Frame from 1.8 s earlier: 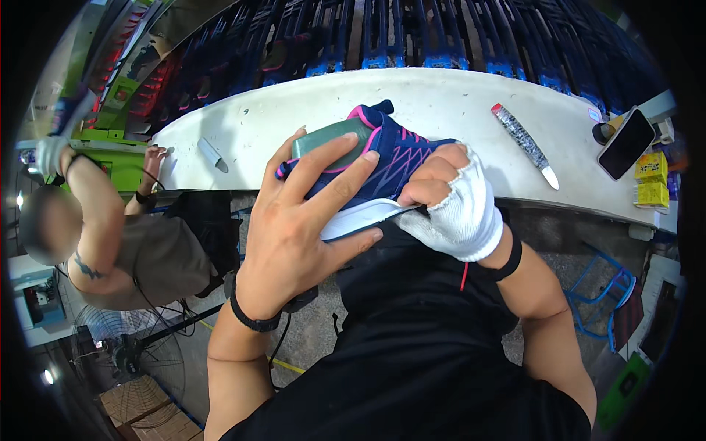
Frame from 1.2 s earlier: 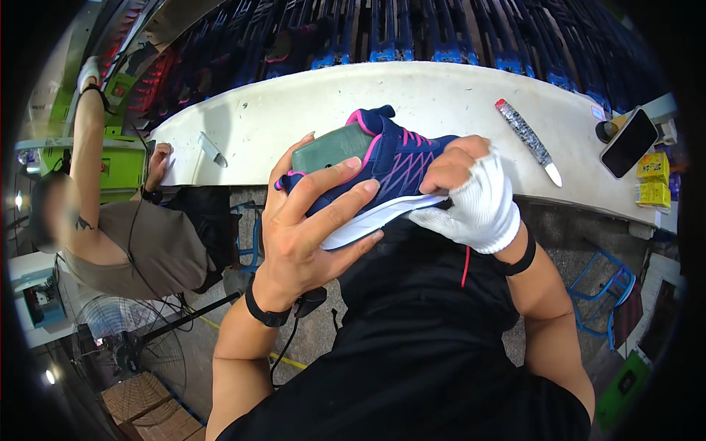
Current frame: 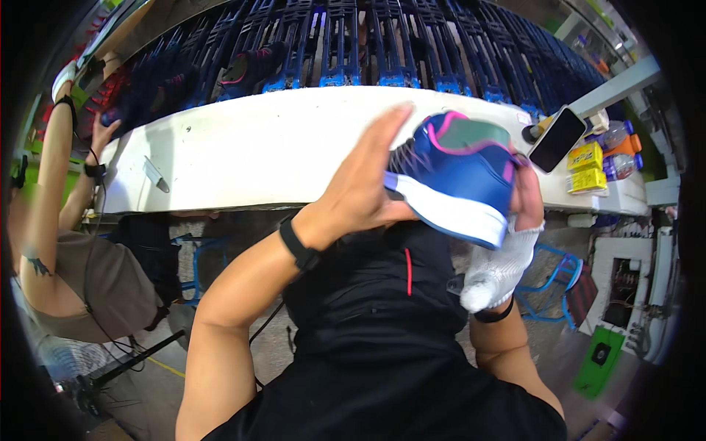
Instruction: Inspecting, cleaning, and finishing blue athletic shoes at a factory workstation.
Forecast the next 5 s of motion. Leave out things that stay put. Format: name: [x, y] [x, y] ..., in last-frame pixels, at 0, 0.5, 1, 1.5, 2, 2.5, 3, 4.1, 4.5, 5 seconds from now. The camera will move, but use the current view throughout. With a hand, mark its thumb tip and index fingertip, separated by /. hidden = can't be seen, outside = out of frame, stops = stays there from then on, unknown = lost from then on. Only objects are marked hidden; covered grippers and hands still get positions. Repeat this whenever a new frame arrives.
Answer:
blue and pink sneaker with white sole: [452, 182] [378, 171] [376, 164] [379, 167] [372, 165] [370, 164] [367, 175] [382, 172] [383, 149] [374, 137]
knife with tape-wrapped handle: [454, 149] [454, 149] [455, 153] [484, 167] [484, 172] [469, 175] [474, 161] [492, 152] stops
blue and pink sneaker upper on last: [249, 68] [249, 68] [249, 68] [249, 68] [249, 68] [249, 68] [249, 68] [249, 68] [249, 68] [302, 51]
left hand: [427, 211]/[412, 108] [357, 197]/[371, 118] [391, 200]/[418, 134] [389, 209]/[414, 140] [388, 210]/[419, 134] [392, 209]/[415, 138] [394, 222]/[421, 167] [375, 200]/[361, 123] [348, 122]/[347, 98] [294, 59]/[279, 62]
right hand: [462, 307]/[519, 150] [399, 224]/[441, 137] [446, 162]/[451, 138] [537, 136]/[512, 138] [540, 156]/[511, 151] [520, 160]/[482, 157] [511, 132]/[472, 148] [404, 203]/[436, 150] [415, 187]/[452, 139] [442, 136]/[436, 129]

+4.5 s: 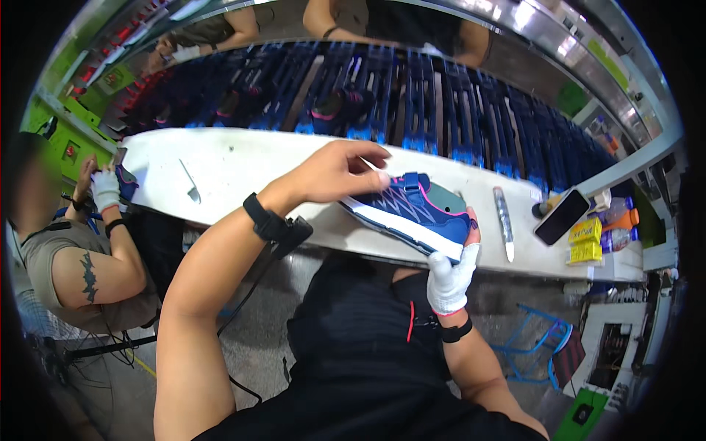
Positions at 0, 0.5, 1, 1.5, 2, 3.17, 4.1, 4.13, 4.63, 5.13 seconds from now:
blue and pink sneaker with white sole: [408, 212] [400, 198] hidden hidden hidden hidden hidden hidden hidden hidden
blue and pink sneaker upper on last: [340, 108] [346, 101] [315, 196] [406, 201] [450, 254] [414, 242] [377, 235] [374, 235] [348, 241] [376, 254]
white and blue shoe sole: hidden outside outside outside outside [415, 275] [368, 263] [364, 262] [344, 265] [368, 290]
left hand: [383, 183]/[383, 158] [335, 105]/[320, 104] [295, 174]/[289, 168] [403, 205]/[416, 169] [430, 256]/[460, 235] [413, 289]/[384, 269] [368, 302]/[365, 212] [364, 300]/[359, 214] [328, 281]/[313, 231] [358, 291]/[373, 239]
right hand: [433, 251]/[468, 210] [460, 205]/[455, 197] unknown

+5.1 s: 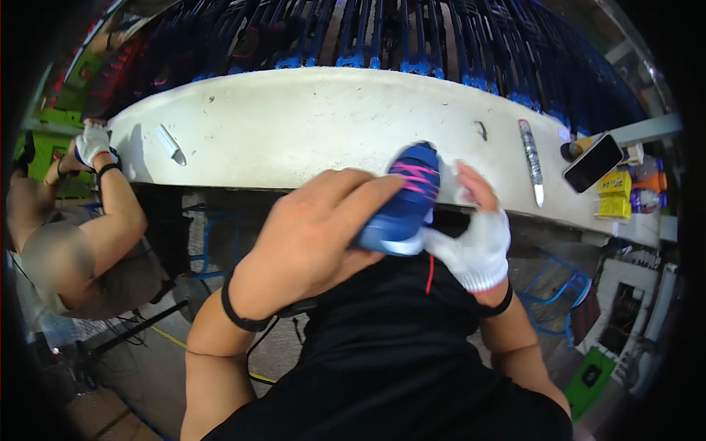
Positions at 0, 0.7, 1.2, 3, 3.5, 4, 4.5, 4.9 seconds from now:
blue and pink sneaker upper on last: [406, 196] [453, 204] [455, 211] [407, 115] [487, 177] [415, 195] [350, 190] [379, 185]
white and blue shoe sole: [397, 244] [455, 251] [446, 253] [435, 115] [504, 165] [417, 240] [379, 216] [405, 221]
left hand: [381, 242]/[396, 177] [435, 252]/[431, 231] [429, 258]/[417, 221] [405, 154]/[385, 98] [452, 184]/[461, 140] [392, 280]/[434, 183] [343, 225]/[311, 189] [387, 225]/[346, 149]
right hand: [413, 238]/[450, 185] [455, 298]/[488, 232] [459, 280]/[483, 251] [447, 100]/[432, 67] [531, 137]/[479, 86] [415, 216]/[434, 158] [383, 225]/[398, 174] [410, 232]/[436, 168]

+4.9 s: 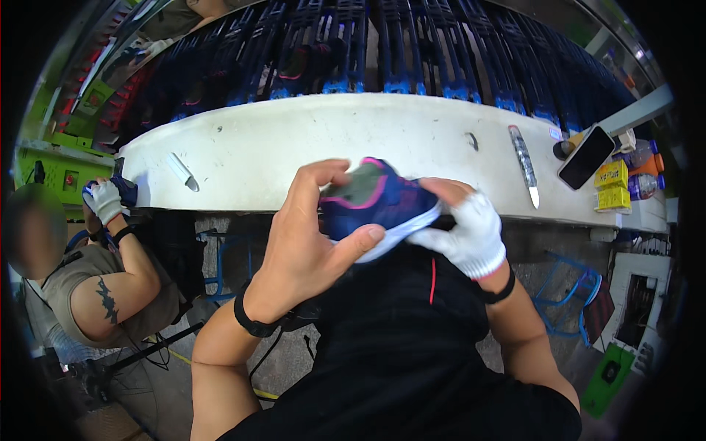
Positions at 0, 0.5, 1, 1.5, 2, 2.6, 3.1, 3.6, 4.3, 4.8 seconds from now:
blue and pink sneaker upper on last: [375, 202] [494, 195] [521, 177] hidden hidden hidden hidden hidden hidden hidden
white and blue shoe sole: [397, 234] [486, 222] [513, 206] hidden hidden hidden hidden hidden hidden hidden
blue and pink sneaker upper on last: [309, 61] [308, 60] [337, 82] [350, 144] [436, 186] [419, 187] [422, 197] [415, 196] [371, 204] [351, 206]
white and blue shoe sole: hidden hidden outside outside outside [502, 211] [430, 240] [418, 226] [373, 236] [359, 233]
left hand: [383, 238]/[343, 172] [300, 71]/[271, 59] [299, 76]/[301, 89] [388, 156]/[386, 127] [434, 210]/[450, 184] [403, 220]/[392, 210] [425, 259]/[391, 236] [415, 246]/[376, 237] [373, 273]/[361, 179] [345, 251]/[330, 194]
right hand: [409, 243]/[429, 182] [499, 242]/[548, 186] [551, 220]/[598, 191] unknown

